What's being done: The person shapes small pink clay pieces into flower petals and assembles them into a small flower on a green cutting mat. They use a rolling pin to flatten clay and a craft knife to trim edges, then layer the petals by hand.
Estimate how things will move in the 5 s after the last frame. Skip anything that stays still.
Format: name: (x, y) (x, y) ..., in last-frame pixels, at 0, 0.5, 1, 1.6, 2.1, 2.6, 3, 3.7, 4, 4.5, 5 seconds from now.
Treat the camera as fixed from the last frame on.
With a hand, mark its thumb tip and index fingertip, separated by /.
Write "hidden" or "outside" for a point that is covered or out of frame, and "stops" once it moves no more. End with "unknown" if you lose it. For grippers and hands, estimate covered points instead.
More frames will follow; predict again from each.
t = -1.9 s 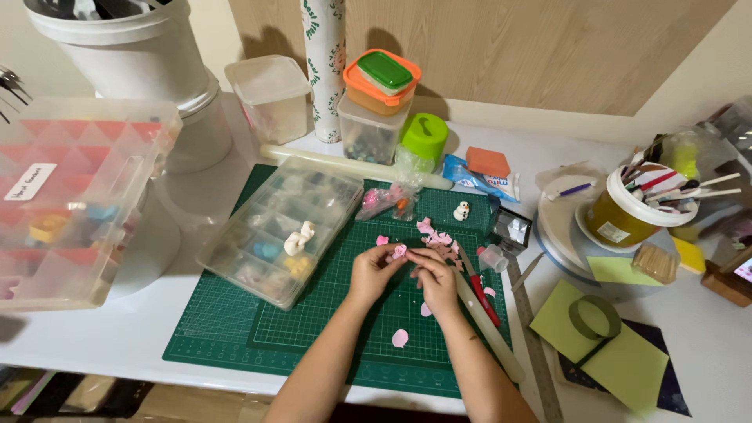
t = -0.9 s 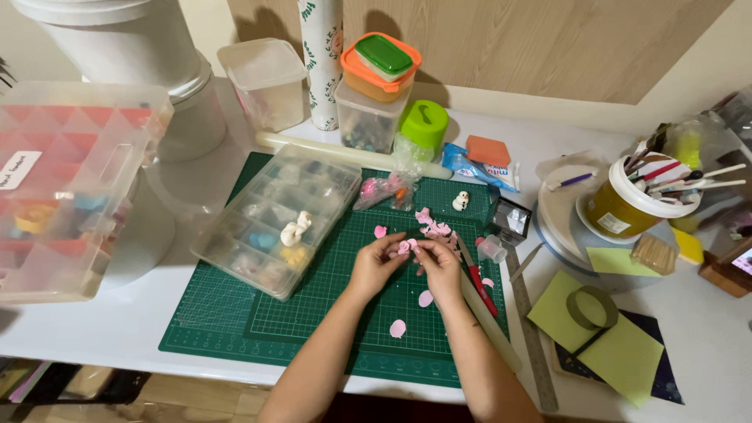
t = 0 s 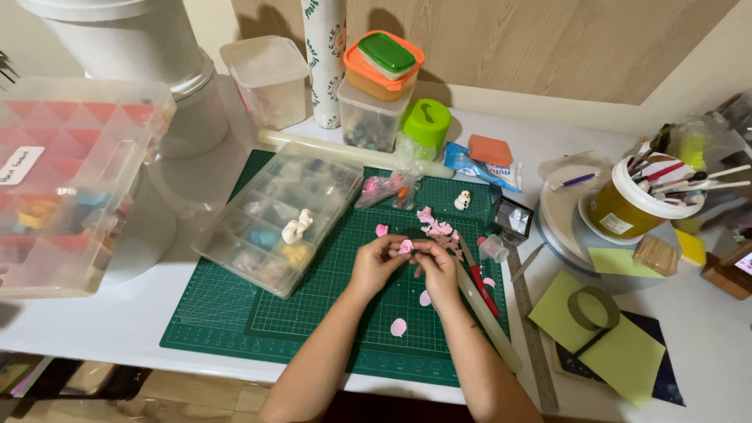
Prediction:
left hand: (414, 257)/(412, 239) (416, 256)/(414, 239) (407, 253)/(405, 240) (408, 251)/(406, 240) (409, 250)/(406, 237) (410, 256)/(410, 245) (410, 257)/(411, 248) (404, 250)/(396, 242) (404, 247)/(399, 235) (411, 255)/(405, 246) (408, 257)/(406, 250)
right hand: (417, 253)/(412, 245) (417, 247)/(413, 243) (416, 254)/(408, 244) (420, 249)/(409, 244) (422, 247)/(410, 244) (418, 245)/(414, 246) (429, 241)/(416, 244) (431, 243)/(409, 238) (430, 243)/(407, 240) (416, 247)/(413, 247) (416, 248)/(415, 241)

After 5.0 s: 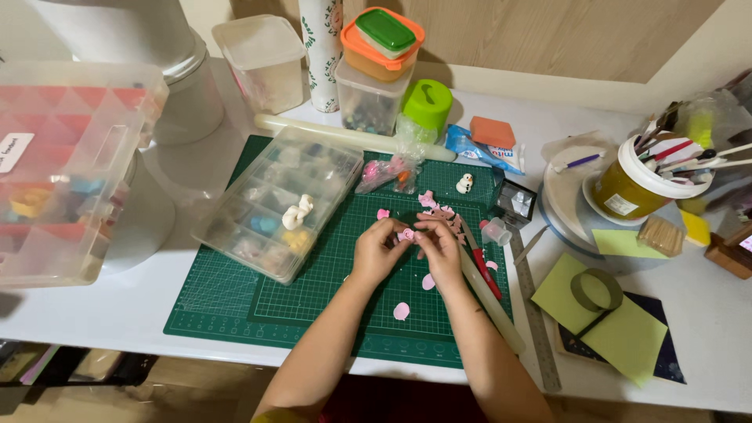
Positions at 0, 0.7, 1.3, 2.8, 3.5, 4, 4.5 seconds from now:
pink clay petal: (428, 282) (428, 282) (428, 282) (430, 246) (425, 229) (424, 226) (415, 229)
right hand: (417, 232)/(416, 225) (409, 238)/(415, 220) (420, 230)/(419, 232) (436, 245)/(428, 239) (430, 232)/(429, 226) (430, 224)/(431, 219) (420, 231)/(419, 228)

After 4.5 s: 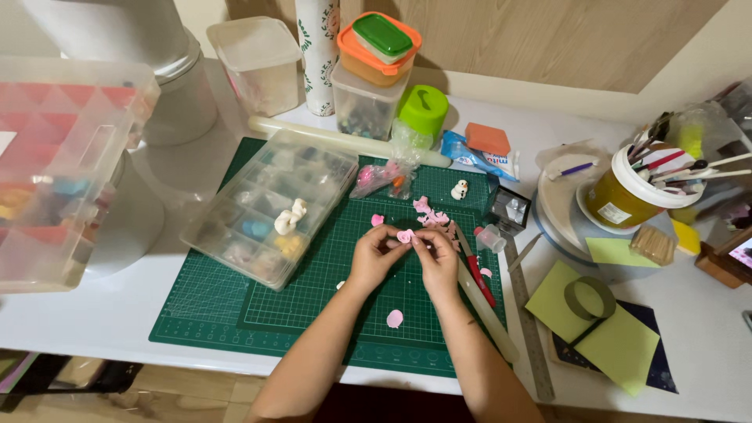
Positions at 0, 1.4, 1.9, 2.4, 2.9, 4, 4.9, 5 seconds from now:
small pink clay flower: (404, 236) (399, 236) (395, 235) (393, 238) (384, 225) (397, 229) (402, 242) (403, 241)
left hand: (410, 245)/(404, 236) (408, 248)/(404, 233) (407, 247)/(396, 235) (403, 248)/(389, 239) (391, 232)/(376, 230) (400, 237)/(399, 221) (406, 248)/(406, 238) (405, 248)/(405, 238)
right hand: (415, 238)/(413, 234) (412, 242)/(405, 234) (413, 246)/(402, 235) (412, 246)/(400, 236) (401, 253)/(389, 239) (428, 232)/(423, 216) (413, 240)/(420, 226) (417, 238)/(423, 225)

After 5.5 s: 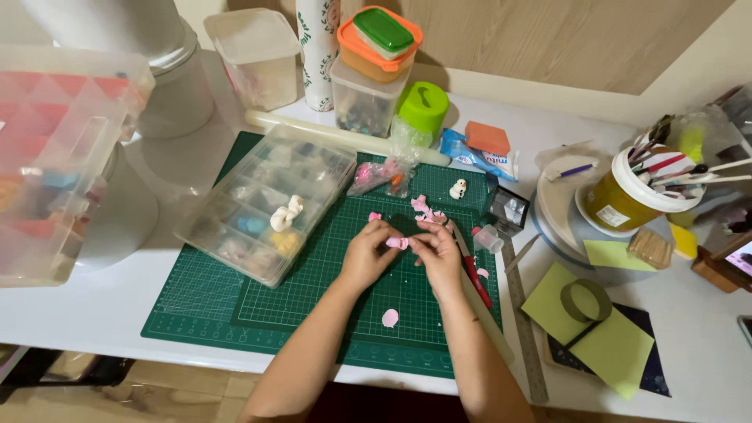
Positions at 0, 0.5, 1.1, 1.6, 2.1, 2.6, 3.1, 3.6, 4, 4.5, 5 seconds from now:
small pink clay flower: (397, 243) (380, 228) (387, 227) (389, 228) (391, 228) (407, 244) stops
pink clay petal: (390, 318) (390, 318) (391, 319) (392, 321) (414, 254) (423, 234) (422, 235) (426, 236) (424, 232) (416, 238) (415, 238)
left hand: (400, 249)/(403, 241) (389, 232)/(385, 225) (395, 233)/(390, 223) (397, 236)/(393, 224) (399, 237)/(394, 225) (416, 257)/(414, 245) (414, 254)/(413, 243) (413, 255)/(412, 241) (413, 256)/(412, 240) (409, 251)/(405, 238) (412, 251)/(405, 220)
right hand: (410, 240)/(418, 223) (401, 284)/(396, 265) (392, 318)/(389, 310) (392, 318)/(392, 315) (422, 257)/(413, 246) (422, 239)/(421, 228) (419, 240)/(421, 230) (430, 233)/(428, 228) (425, 235)/(427, 226) (421, 235)/(420, 227) (418, 237)/(424, 224)

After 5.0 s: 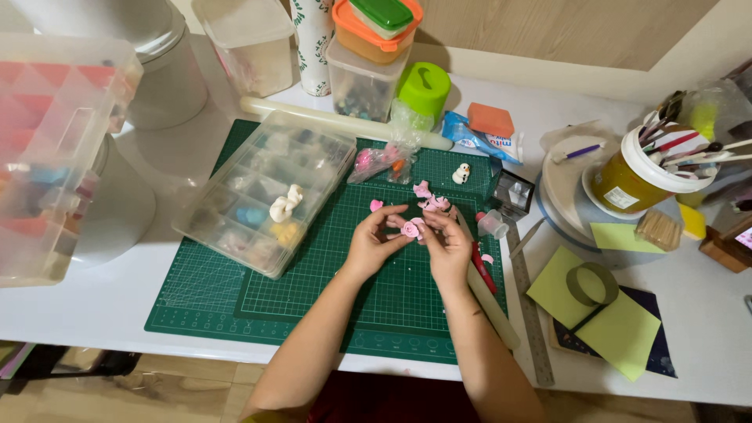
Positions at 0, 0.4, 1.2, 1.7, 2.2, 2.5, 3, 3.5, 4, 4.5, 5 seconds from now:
small pink clay flower: (410, 229) (408, 228) (407, 224) (407, 221) (394, 217) (396, 218) (400, 221) (405, 227) (403, 227) (406, 223) (406, 221)
left hand: (414, 239)/(406, 207) (412, 238)/(407, 212) (411, 235)/(405, 215) (408, 232)/(402, 219) (403, 226)/(394, 218) (400, 228)/(393, 220) (405, 231)/(403, 219) (406, 235)/(408, 225) (406, 235)/(406, 224) (409, 230)/(412, 219) (405, 228)/(409, 216)
right hand: (420, 225)/(425, 211) (417, 227)/(418, 212) (418, 225)/(425, 208) (419, 225)/(425, 210) (413, 233)/(415, 209) (416, 234)/(416, 207) (425, 221)/(417, 217) stops

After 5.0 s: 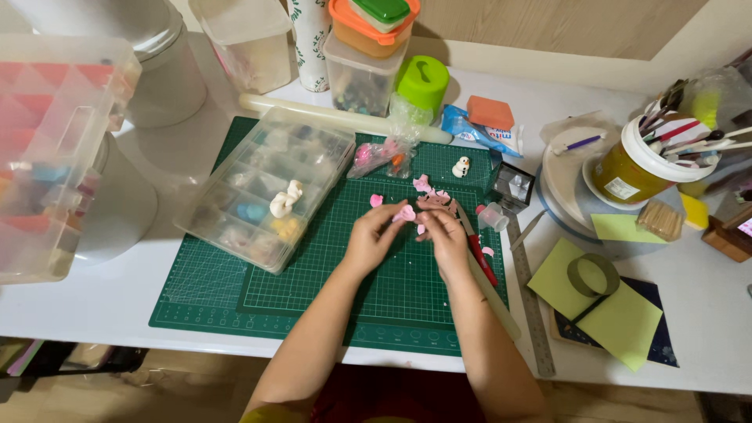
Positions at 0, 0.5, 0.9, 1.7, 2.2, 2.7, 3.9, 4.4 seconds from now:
small pink clay flower: (405, 214) (356, 187) (363, 185) (389, 213) (376, 226) (370, 236) stops
small pink clay piece: hidden (371, 239) (375, 240) (408, 237) (407, 265) (406, 264) (406, 264) hidden
short white rolling pin: (489, 291) (489, 291) (489, 291) (489, 291) (489, 291) (476, 273) (443, 287) (442, 296)
left hand: (404, 220)/(409, 209) (353, 191)/(358, 180) (367, 193)/(371, 183) (396, 222)/(396, 201) (378, 235)/(377, 223) (371, 244)/(372, 234) stops
right hand: (423, 212)/(416, 214) (375, 243)/(379, 230) (373, 248)/(375, 238) (406, 243)/(402, 232) (406, 260)/(402, 257) (470, 281)/(485, 270) (413, 265)/(416, 241) (394, 283)/(409, 251)

